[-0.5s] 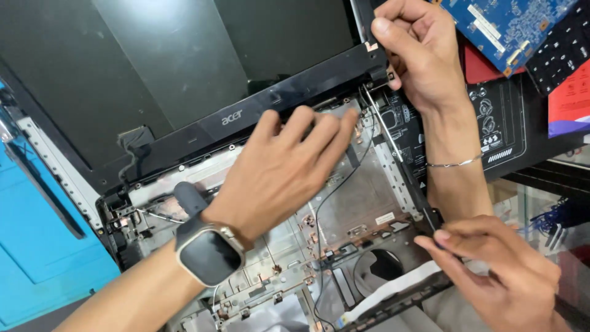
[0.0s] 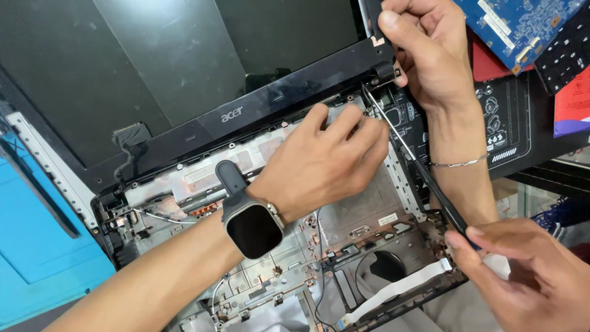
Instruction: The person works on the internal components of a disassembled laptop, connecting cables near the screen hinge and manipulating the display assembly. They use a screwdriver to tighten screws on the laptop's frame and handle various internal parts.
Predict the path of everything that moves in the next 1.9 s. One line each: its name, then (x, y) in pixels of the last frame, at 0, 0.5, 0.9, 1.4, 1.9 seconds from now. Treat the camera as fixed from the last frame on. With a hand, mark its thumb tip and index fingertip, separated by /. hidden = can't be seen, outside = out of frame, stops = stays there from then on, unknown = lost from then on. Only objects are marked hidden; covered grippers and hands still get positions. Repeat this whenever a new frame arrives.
black-handled screwdriver: (426, 175) (432, 179) (428, 175) (496, 228) hidden
left hand: (361, 158)/(368, 134) (360, 155)/(381, 117) (363, 158)/(386, 118) (365, 161)/(379, 131) (367, 165)/(368, 148)

